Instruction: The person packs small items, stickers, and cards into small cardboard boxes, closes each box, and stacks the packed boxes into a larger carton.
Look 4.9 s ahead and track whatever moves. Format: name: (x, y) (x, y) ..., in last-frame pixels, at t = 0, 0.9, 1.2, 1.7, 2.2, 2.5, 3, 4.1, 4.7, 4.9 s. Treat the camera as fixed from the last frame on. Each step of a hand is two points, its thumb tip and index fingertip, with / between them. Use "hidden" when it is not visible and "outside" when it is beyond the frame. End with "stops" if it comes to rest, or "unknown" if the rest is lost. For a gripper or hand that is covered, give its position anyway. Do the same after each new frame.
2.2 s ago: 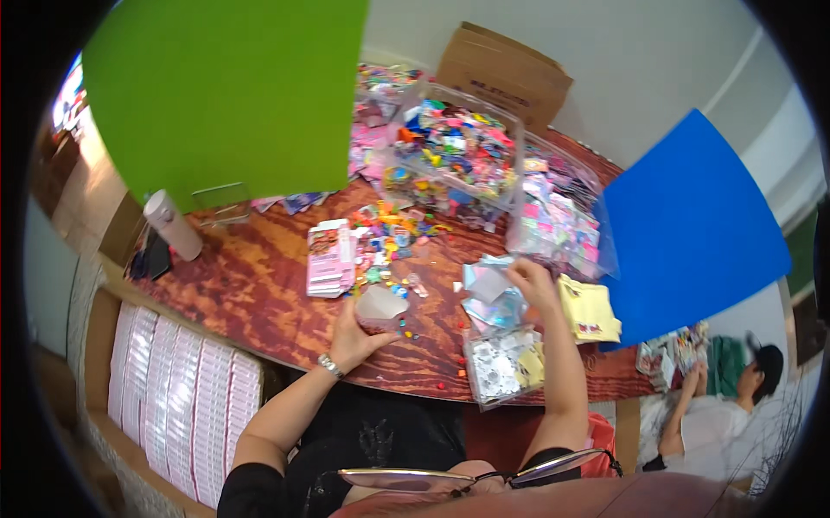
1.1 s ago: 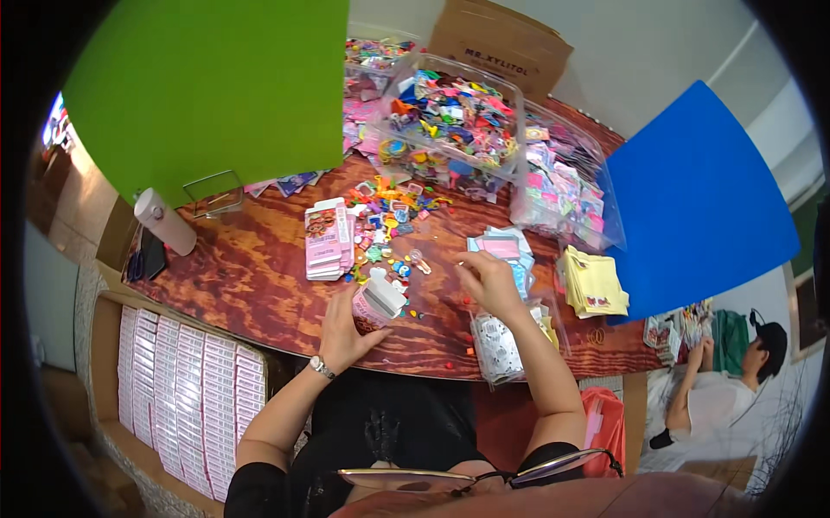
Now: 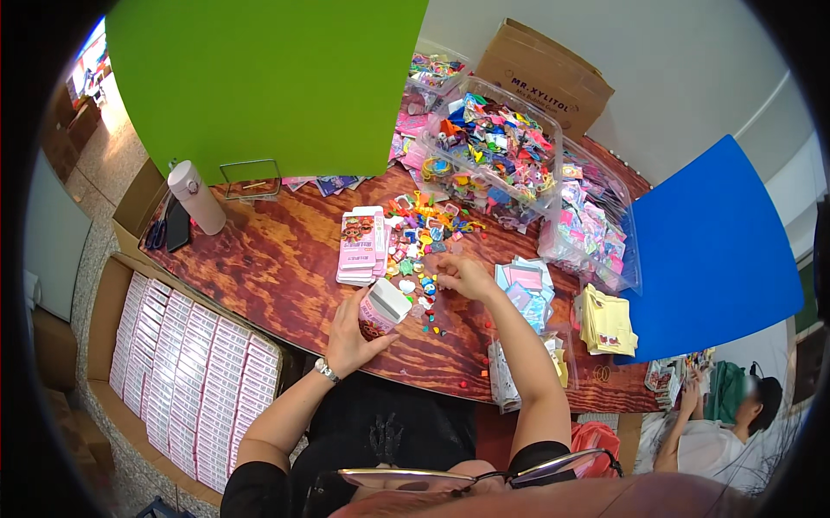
small pink printed box: (383, 310) (388, 310) (378, 310) (379, 307) (381, 305) (398, 307) (428, 318) (436, 330) stops
left hand: (394, 335)/(366, 286) (399, 332)/(371, 290) (401, 335)/(368, 289) (401, 330)/(366, 290) (400, 328)/(369, 290) (409, 330)/(381, 291) (436, 344)/(419, 293) (441, 357)/(429, 307) stops
right hand: (440, 280)/(439, 266) (440, 290)/(445, 279) (442, 291)/(446, 280) (443, 293)/(444, 280) (444, 300)/(447, 287) (421, 296)/(428, 285) (528, 342)/(532, 336) (526, 347)/(531, 343) stops

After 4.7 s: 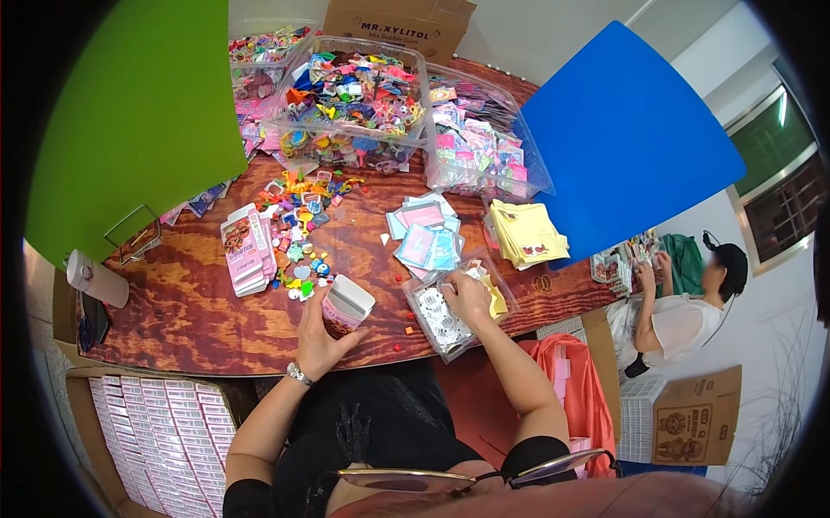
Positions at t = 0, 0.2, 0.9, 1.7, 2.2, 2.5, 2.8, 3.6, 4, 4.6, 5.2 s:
small pink printed box: (345, 307) (345, 307) (346, 308) (350, 310) (350, 313) (348, 311) (351, 308) (356, 309) (329, 312) (318, 327) (297, 323)
small yellow sticker: hidden hidden hidden hidden hidden (479, 276) (467, 274) (395, 293) hidden hidden hidden
left hand: (364, 331)/(329, 287) (365, 332)/(329, 288) (364, 334)/(325, 285) (367, 334)/(335, 292) (366, 337)/(333, 293) (365, 335)/(329, 291) (369, 333)/(335, 292) (369, 330)/(337, 293) (354, 334)/(314, 291) (333, 340)/(300, 308) (318, 338)/(277, 307)
right hand: (442, 288)/(451, 283) (446, 284)/(451, 281) (465, 291)/(466, 280) (479, 298)/(481, 283) (475, 299)/(479, 286) (474, 286)/(481, 281) (469, 271)/(469, 271) (405, 296)/(410, 287) (379, 269)/(374, 253) (326, 266)/(328, 249) (306, 257)/(300, 237)

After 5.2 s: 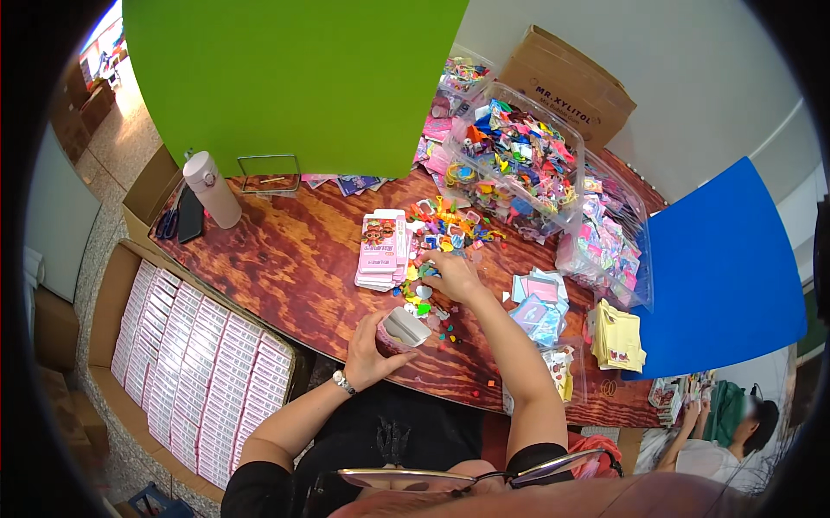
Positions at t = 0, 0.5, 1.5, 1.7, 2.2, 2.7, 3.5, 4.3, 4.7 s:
small pink printed box: (399, 333) (397, 318) (426, 325) (424, 330) (413, 349) (412, 339) (410, 330) (394, 330) (392, 328)
left hand: (410, 354)/(389, 311) (409, 339)/(384, 299) (435, 350)/(415, 309) (432, 352)/(414, 319) (425, 360)/(402, 338) (425, 358)/(401, 313) (419, 348)/(381, 292) (403, 351)/(374, 299) (401, 350)/(374, 302)
right hand: (426, 279)/(428, 260) (439, 273)/(443, 261) (437, 339)/(438, 324) (436, 343)/(436, 326) (427, 357)/(434, 334) (432, 349)/(430, 333) (428, 339)/(426, 320) (408, 342)/(404, 313) (404, 343)/(406, 303)

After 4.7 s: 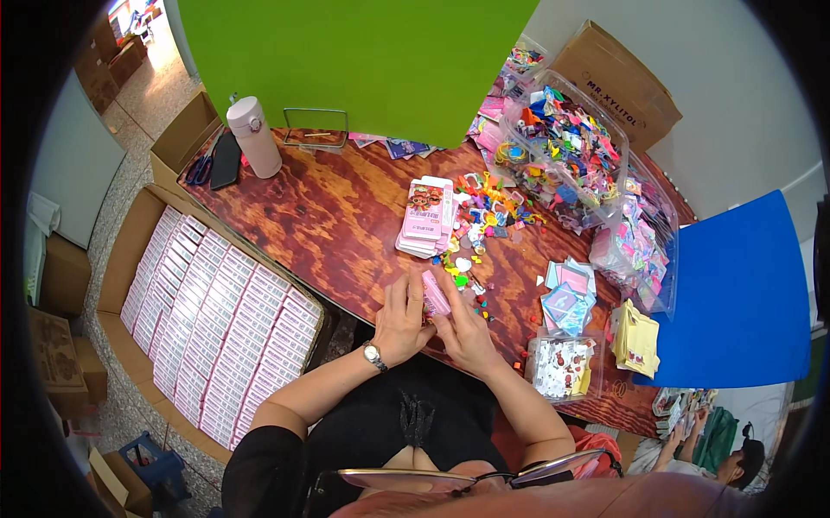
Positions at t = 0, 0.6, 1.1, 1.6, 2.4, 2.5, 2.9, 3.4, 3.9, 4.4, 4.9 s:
small pink printed box: (433, 295) (422, 298) (349, 252) (340, 256) stops
small pink printed box: (424, 211) (424, 211) (427, 217) (429, 266) (444, 275) (446, 282) (448, 275) (446, 280) (434, 283) stops
left hand: (434, 320)/(416, 268) (427, 317)/(402, 260) (382, 258)/(361, 218) (447, 278)/(429, 247) (438, 300)/(431, 265) (435, 297)/(432, 268) (445, 299)/(432, 263) (437, 299)/(437, 268) (437, 298)/(421, 248) (436, 300)/(424, 258) (429, 299)/(426, 260)
right hand: (441, 313)/(450, 272) (426, 312)/(430, 269) (430, 249)/(435, 248) (432, 328)/(428, 314) (447, 297)/(451, 279) (451, 295)/(453, 279) (457, 282)/(469, 263) (463, 282)/(461, 269) (448, 293)/(445, 277) (452, 290)/(449, 277) (452, 298)/(454, 276)

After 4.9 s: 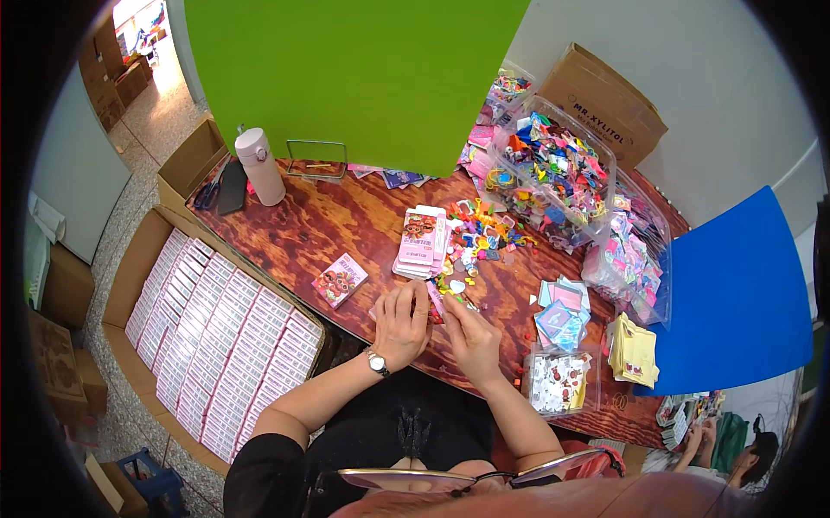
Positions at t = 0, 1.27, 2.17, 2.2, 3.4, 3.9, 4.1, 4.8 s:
small pink printed box: (429, 303) (454, 309) (432, 310) (434, 309) (454, 275) (457, 277) (448, 276) (443, 278)
pastel blue and pink card packet: (554, 319) (554, 315) (448, 301) (448, 301) hidden hidden hidden hidden
left hand: (425, 320)/(421, 281) (462, 345)/(450, 296) (440, 332)/(426, 293) (438, 332)/(423, 292) (446, 306)/(440, 260) (449, 304)/(433, 258) (441, 306)/(426, 259) (439, 303)/(430, 256)
right hand: (447, 316)/(447, 296) (557, 310)/(566, 299) (461, 318)/(457, 298) (465, 304)/(463, 282) (476, 234)/(480, 220) (461, 241)/(455, 229) (465, 266)/(459, 250) (572, 298)/(588, 280)

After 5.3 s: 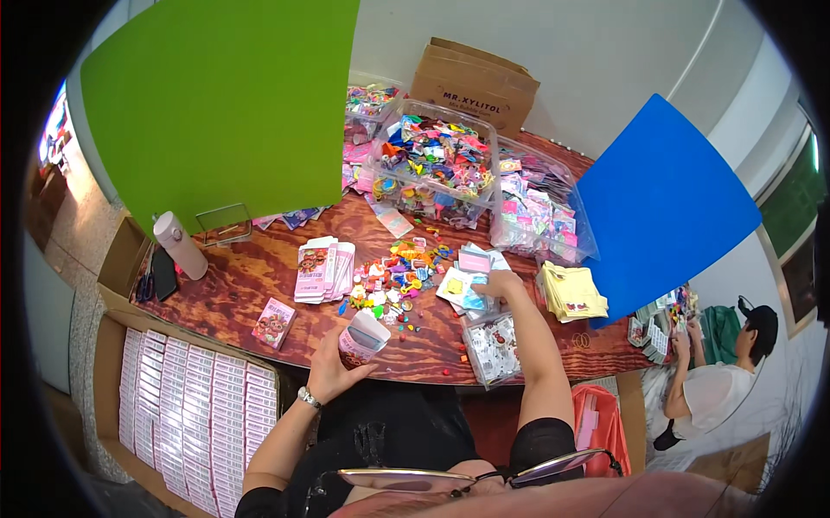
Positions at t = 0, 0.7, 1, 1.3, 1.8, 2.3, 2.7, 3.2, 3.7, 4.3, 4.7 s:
small pink printed box: (362, 339) (477, 346) (479, 351) (392, 338) (368, 333) (346, 324) (344, 321) (365, 321) (368, 316) (369, 314) (365, 322)
clear plastic tray of stickers: (498, 348) (510, 350) (517, 350) (509, 342) (506, 335) stops
left hand: (376, 367)/(351, 325) (479, 373)/(480, 344) (482, 381)/(474, 343) (407, 366)/(388, 327) (379, 353)/(354, 319) (363, 343)/(333, 307) (362, 340)/(331, 306) (377, 341)/(349, 307) (384, 336)/(355, 301) (386, 335)/(355, 302) (377, 335)/(352, 304)
right hand: (473, 293)/(492, 288) (514, 322)/(517, 313) (522, 322)/(525, 312) (496, 298)/(498, 280) (450, 290)/(455, 268) (396, 305)/(395, 292) (410, 283)/(410, 278) (416, 299)/(414, 289) (386, 301)/(376, 288) (380, 321)/(376, 309) (379, 318)/(375, 307)

